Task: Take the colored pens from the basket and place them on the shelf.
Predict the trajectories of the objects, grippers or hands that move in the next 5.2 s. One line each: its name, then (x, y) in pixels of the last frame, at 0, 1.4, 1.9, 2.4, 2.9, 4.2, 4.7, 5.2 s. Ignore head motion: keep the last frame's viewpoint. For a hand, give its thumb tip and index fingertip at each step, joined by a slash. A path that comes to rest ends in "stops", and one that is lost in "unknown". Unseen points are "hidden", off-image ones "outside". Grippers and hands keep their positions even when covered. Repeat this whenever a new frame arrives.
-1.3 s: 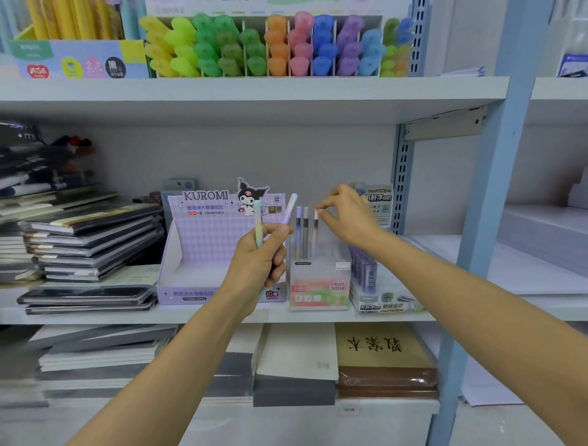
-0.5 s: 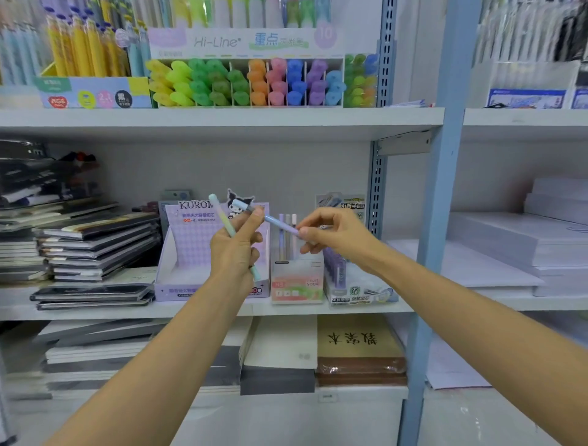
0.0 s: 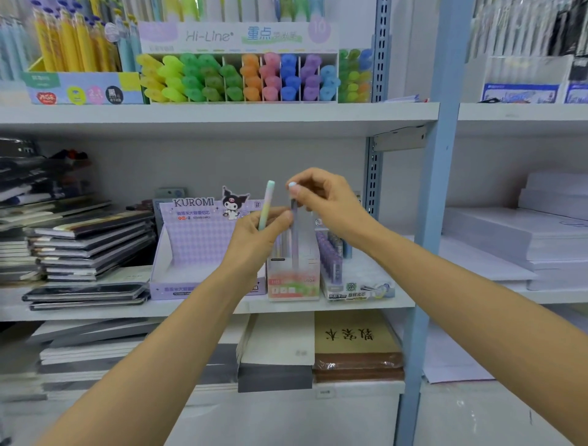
mint green gradient pen: (264, 215) (256, 245) (273, 215) (268, 217) (307, 206) (304, 234) stops
left hand: (289, 210)/(292, 209) (261, 230)/(275, 241) (273, 230)/(273, 229) (262, 205)/(265, 204) (289, 270)/(287, 238) (285, 289)/(291, 247) outside outside
right hand: (292, 188)/(288, 188) (298, 220)/(299, 209) (301, 187)/(297, 183) (290, 202)/(284, 193) (325, 176)/(327, 174) (307, 218)/(310, 200) (264, 425)/(263, 435) outside

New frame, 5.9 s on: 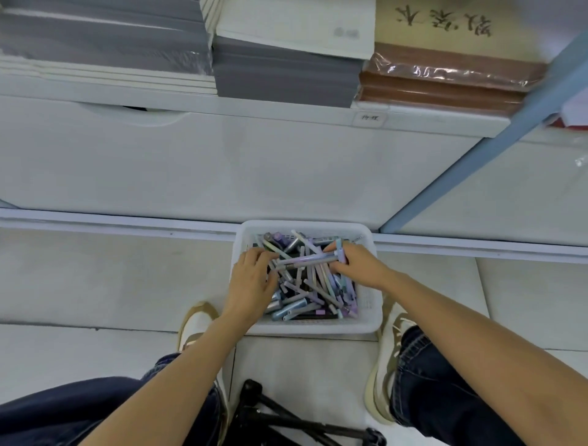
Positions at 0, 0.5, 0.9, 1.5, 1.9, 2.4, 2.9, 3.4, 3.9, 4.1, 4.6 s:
purple gradient pen: (308, 260) (373, 301) (352, 296) (324, 247) (331, 186) (334, 73) hidden hidden hidden hidden hidden
light blue pen: (341, 257) (361, 279) (344, 275) (323, 230) (289, 179) outside hidden hidden hidden hidden hidden
white pastel pen: hidden (313, 265) (310, 252) (308, 241) (273, 197) outside hidden hidden hidden hidden hidden
left hand: (272, 270)/(274, 255) (301, 292)/(300, 269) (314, 249)/(325, 258) (321, 235)/(321, 258) (294, 186)/(283, 209) outside unknown
right hand: (332, 264)/(327, 254) (354, 282)/(353, 279) (328, 275)/(324, 278) (317, 223)/(315, 214) (345, 164)/(345, 168) (349, 97)/(324, 102) unknown

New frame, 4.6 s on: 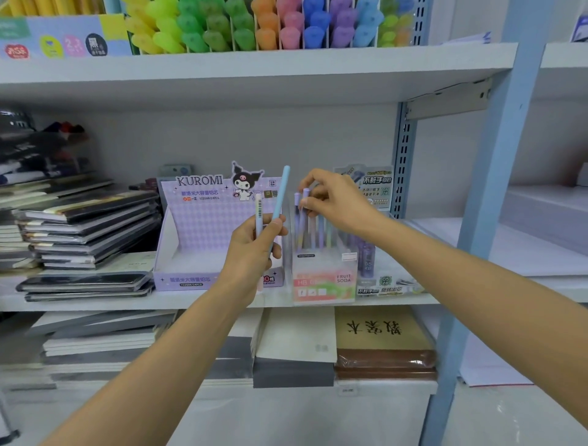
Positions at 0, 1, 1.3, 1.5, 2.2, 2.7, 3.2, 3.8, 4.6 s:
light blue pen: (279, 200) (276, 201) (294, 210) (319, 223) (313, 223) (306, 224) stops
white pastel pen: (259, 228) (237, 221) (253, 204) (270, 196) (268, 205) (278, 216) (297, 213) (284, 190) (323, 220)
left hand: (278, 219)/(283, 220) (268, 202)/(267, 199) (288, 195)/(284, 186) (310, 199)/(300, 191) (271, 210)/(289, 215) (283, 216)/(299, 218) (302, 220)/(311, 213) (282, 187)/(284, 185) (303, 279)/(308, 245)
right hand: (303, 199)/(303, 190) (315, 205)/(311, 201) (304, 193)/(298, 188) (298, 176)/(288, 171) (321, 186)/(316, 185) (303, 197)/(307, 195) (311, 177)/(302, 178) (313, 199)/(306, 187) (331, 194)/(329, 192)

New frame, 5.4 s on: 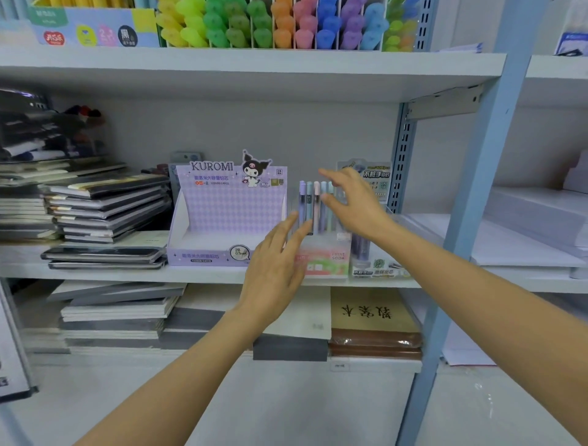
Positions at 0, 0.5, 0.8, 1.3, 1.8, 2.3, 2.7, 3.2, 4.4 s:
gray pen: hidden hidden hidden hidden hidden hidden hidden outside (311, 361)
gray pen: hidden hidden hidden hidden outside outside outside outside (265, 330)
gray pen: hidden hidden hidden hidden hidden outside outside outside (259, 328)
left hand: (302, 259)/(309, 219) (264, 437)/(271, 418) outside outside outside outside outside outside (288, 339)/(282, 352)
right hand: (322, 192)/(319, 172) (282, 415)/(281, 421) outside outside outside outside outside outside (327, 382)/(315, 374)

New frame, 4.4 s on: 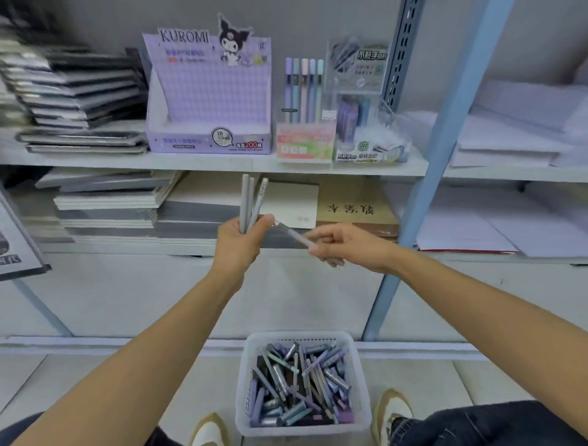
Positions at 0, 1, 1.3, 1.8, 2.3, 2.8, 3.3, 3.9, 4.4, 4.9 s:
gray pen: (294, 235) (335, 47) (323, 78) (313, 83) (315, 86) (314, 95) (311, 83) stops
gray pen: (257, 208) (274, 54) (275, 60) (279, 63) (279, 64) (284, 66) (291, 56) (312, 67) (330, 57) (322, 80)
gray pen: (250, 206) (265, 49) (267, 55) (271, 59) (271, 59) (275, 63) (264, 43) outside (275, 18) (283, 54)
gray pen: (244, 204) (257, 46) (259, 53) (263, 57) (263, 57) (267, 62) (256, 39) outside (263, 11) (277, 51)
left hand: (272, 215)/(267, 225) (269, 61)/(279, 83) (267, 63)/(280, 88) (270, 67)/(285, 89) (270, 68)/(286, 89) (275, 72)/(287, 91) (288, 70)/(285, 67) (305, 33)/(301, 28) (269, 34)/(288, 43) (278, 75)/(293, 75)
right hand: (307, 249)/(296, 244) (337, 24)/(338, 19) (325, 63)/(331, 38) (311, 49)/(314, 46) (313, 56)/(316, 53) (313, 64)/(315, 63) (330, 18)/(327, 13) (291, 2)/(289, 5) (349, 3)/(345, 5) (325, 43)/(324, 41)

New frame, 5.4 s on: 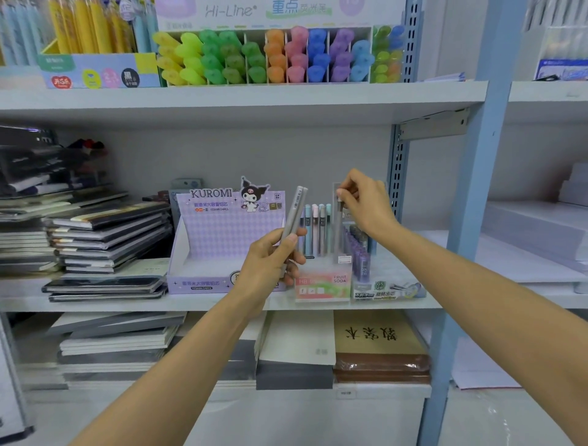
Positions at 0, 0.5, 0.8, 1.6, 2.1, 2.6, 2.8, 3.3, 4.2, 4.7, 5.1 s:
gray pen: (338, 225) (336, 228) (332, 227) (339, 233) (341, 229) (339, 229) (334, 235) (335, 241) stops
gray pen: (298, 216) (295, 216) (296, 216) (312, 233) (309, 233) (309, 230) (302, 226) (306, 213) (312, 245) (328, 203) (312, 230)
gray pen: (292, 214) (290, 214) (290, 214) (305, 231) (302, 231) (303, 228) (295, 224) (299, 215) (279, 192) (278, 203) (282, 221)
left hand: (295, 234)/(307, 230) (290, 233)/(303, 230) (291, 234)/(303, 230) (302, 253)/(316, 253) (301, 253)/(314, 253) (300, 250)/(314, 250) (296, 245)/(310, 245) (300, 233)/(312, 231) (311, 220)/(307, 218) (277, 226)/(285, 226) (302, 247)/(290, 241)
right hand: (342, 188)/(343, 192) (339, 192)/(342, 196) (333, 193)/(335, 196) (345, 213)/(351, 207) (345, 207)/(347, 201) (340, 210)/(343, 204) (337, 216)/(336, 211) (314, 198)/(308, 188) (317, 199)/(308, 193) (348, 161)/(347, 165) (316, 203)/(316, 206)

